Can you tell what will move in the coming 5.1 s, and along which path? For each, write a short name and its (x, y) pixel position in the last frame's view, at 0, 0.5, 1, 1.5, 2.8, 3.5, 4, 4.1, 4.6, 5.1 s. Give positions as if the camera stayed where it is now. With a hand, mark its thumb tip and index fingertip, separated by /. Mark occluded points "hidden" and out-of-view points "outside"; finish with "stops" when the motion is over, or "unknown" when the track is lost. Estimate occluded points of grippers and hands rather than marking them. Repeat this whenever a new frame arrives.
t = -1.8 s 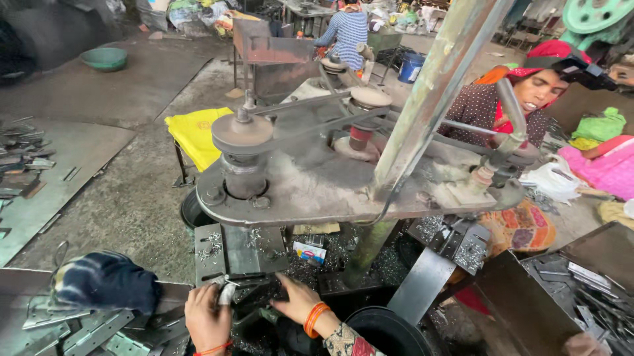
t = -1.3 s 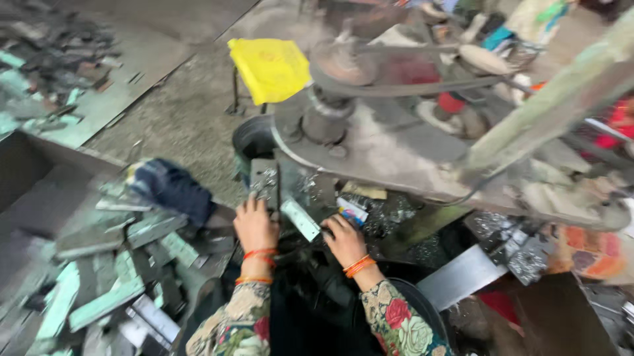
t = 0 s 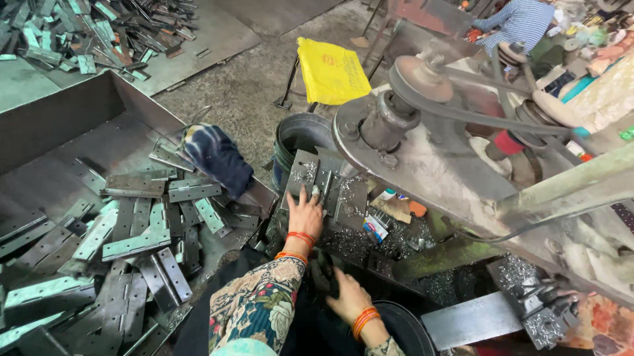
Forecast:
green plastic bottle with blue cap: hidden hidden hidden hidden outside outside outside outside outside (242, 283)
steel hinge: (326, 190) (325, 180) (325, 176) (323, 164) hidden hidden hidden hidden hidden hidden
dark drill press lever: (324, 272) (324, 264) (321, 281) (321, 279) hidden hidden (298, 241) (298, 241) hidden hidden
left hand: (321, 209)/(319, 202) (324, 202)/(321, 196) (326, 203)/(320, 194) (322, 196)/(317, 186) unknown
right hand: (328, 300)/(336, 268) (331, 291)/(338, 262) (320, 301)/(332, 268) (322, 311)/(332, 277) (411, 329)/(427, 304) outside outside outside (439, 213)/(449, 187) (292, 211)/(284, 175)

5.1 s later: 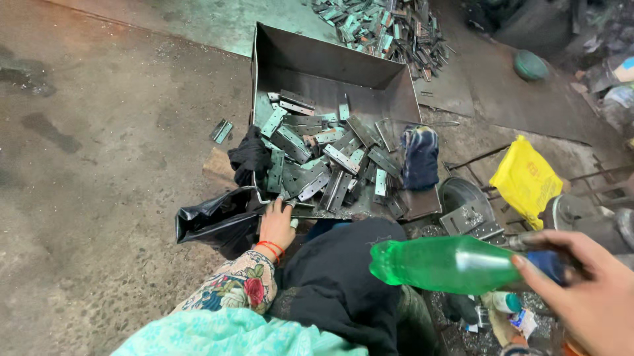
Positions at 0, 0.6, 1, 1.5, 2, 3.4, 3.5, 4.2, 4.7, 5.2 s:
green plastic bottle with blue cap: (461, 265) (383, 183) (388, 195) (382, 196) (384, 198) (279, 169) stops
dark drill press lever: (436, 297) (436, 297) (436, 297) (436, 297) (436, 297) (436, 297) (436, 297) (436, 297) (431, 278) (425, 279)
left hand: (294, 224)/(291, 205) (292, 201)/(273, 184) (289, 198)/(275, 178) (292, 197)/(268, 183) (302, 194)/(281, 178) (311, 194)/(297, 177) (306, 198)/(292, 180) (299, 184)/(286, 170) (293, 176)/(279, 163) (323, 188)/(328, 186)
right hand: (514, 260)/(528, 236) (412, 176)/(419, 159) (412, 187)/(416, 170) (406, 191)/(411, 173) (406, 189)/(412, 171) (308, 193)/(300, 159) (322, 194)/(318, 160) (449, 263)/(460, 249) (423, 279)/(436, 268) (417, 286)/(429, 276)

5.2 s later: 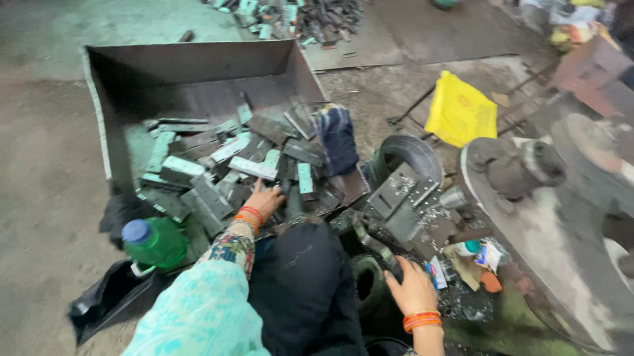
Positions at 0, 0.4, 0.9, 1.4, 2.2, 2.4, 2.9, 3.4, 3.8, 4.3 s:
steel hinge: (281, 190) (292, 193) (399, 224) (409, 203) (420, 193) (420, 194) (408, 207) (417, 201) (412, 201) (419, 191)
dark drill press lever: (390, 263) (390, 263) (384, 259) (384, 259) (363, 288) (373, 280) (359, 296) (355, 300) (363, 289) (354, 294)
left hand: (274, 199)/(280, 195) (284, 184)/(295, 172) (385, 218)/(390, 211) (382, 234)/(380, 226) (394, 229)/(392, 221) (394, 224)/(393, 218) (394, 225)/(392, 221) (402, 222)/(400, 216) (398, 225)/(395, 216) (403, 211)/(402, 203)
right hand: (386, 272)/(398, 255) (384, 273)/(400, 260) (377, 272)/(393, 260) (373, 273)/(396, 257) (356, 304)/(381, 283) (365, 303)/(385, 282) (351, 308)/(376, 286) (344, 310)/(369, 293) (357, 309)/(377, 285) (345, 306)/(369, 286)

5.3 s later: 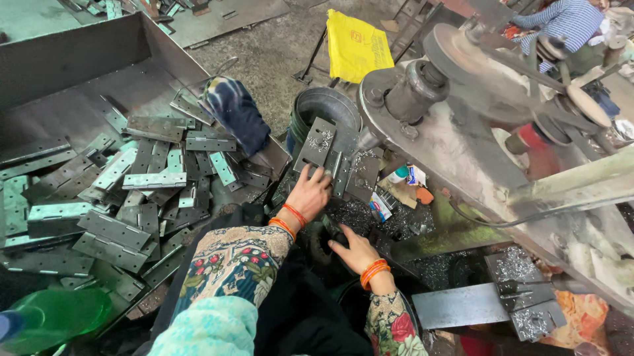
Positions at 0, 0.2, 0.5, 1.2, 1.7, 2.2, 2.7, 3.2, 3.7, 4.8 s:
steel hinge: (336, 172) (335, 172) (336, 177) (349, 191) (339, 173) (341, 164) (340, 160) (340, 154) (342, 151) hidden
dark drill press lever: (334, 232) (331, 239) (331, 237) (347, 247) (335, 230) (324, 255) (321, 260) (327, 247) (329, 250) (333, 237)
left hand: (324, 197)/(323, 191) (323, 199)/(321, 191) (328, 202)/(327, 194) (323, 176)/(325, 160) (333, 200)/(331, 186) (329, 191)/(329, 185) (332, 183)/(329, 179) (337, 176)/(335, 172) (337, 182)/(333, 171) (224, 203)/(219, 192)
right hand: (329, 245)/(341, 224) (325, 249)/(337, 225) (327, 247)/(338, 225) (364, 209)/(369, 196) (336, 243)/(348, 217) (320, 276)/(335, 250) (317, 278)/(333, 250) (326, 267)/(337, 239) (325, 267)/(338, 240) (332, 251)/(342, 227)

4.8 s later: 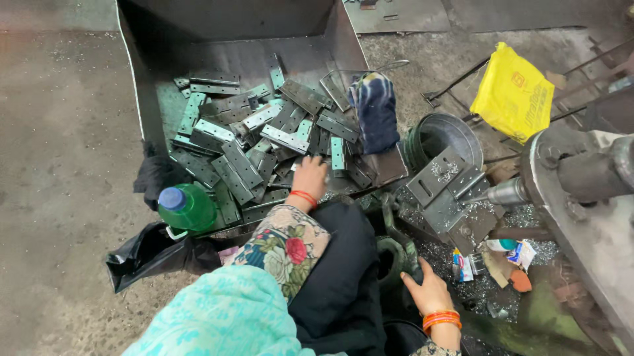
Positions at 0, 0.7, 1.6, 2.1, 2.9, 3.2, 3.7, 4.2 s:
steel hinge: hidden (308, 127) (351, 145) (457, 195) (462, 183) (468, 178) (456, 189) (456, 191)
dark drill press lever: (409, 261) (416, 263) (405, 257) (405, 264) (397, 268) (386, 272) (388, 270) (401, 265)
left hand: (326, 179)/(327, 168) (296, 147)/(306, 141) (355, 145)/(353, 125) (411, 242)/(434, 227) (418, 226)/(445, 216) (428, 223)/(447, 214) (433, 208)/(433, 202) (439, 208)/(436, 205)
right hand: (402, 274)/(421, 257) (406, 274)/(424, 256) (397, 272)/(416, 255) (398, 277)/(416, 261) (389, 285)/(410, 268) (370, 288)/(398, 269) (378, 284)/(403, 267) (394, 282)/(414, 263)

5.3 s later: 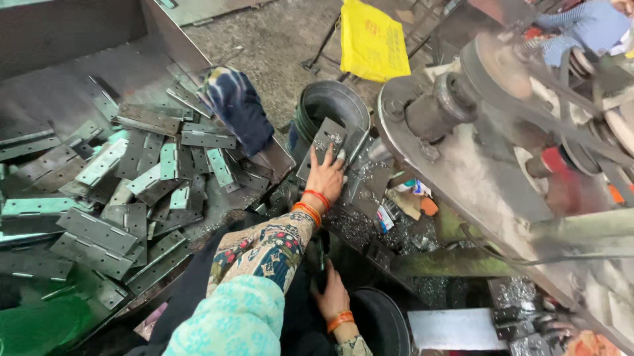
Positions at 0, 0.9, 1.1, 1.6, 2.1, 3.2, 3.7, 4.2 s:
steel hinge: (354, 150) (349, 187) (348, 197) (344, 188) (343, 176) (345, 168) (350, 160) (352, 160)
dark drill press lever: (320, 269) (337, 245) (352, 231) (344, 257) (337, 245) (322, 265) (322, 265) (326, 256)
left hand: (344, 176)/(340, 167) (334, 208)/(334, 198) (332, 205)/(340, 191) (318, 181)/(321, 159) (331, 205)/(329, 189) (333, 189)/(332, 182) (338, 181)/(337, 175) (335, 187)/(338, 182)
right hand: (314, 283)/(331, 258) (333, 257)/(344, 238) (351, 239)/(362, 222) (356, 215)/(362, 205) (334, 258)/(350, 227) (317, 283)/(334, 255) (315, 281)/(333, 253) (325, 273)/(338, 246)

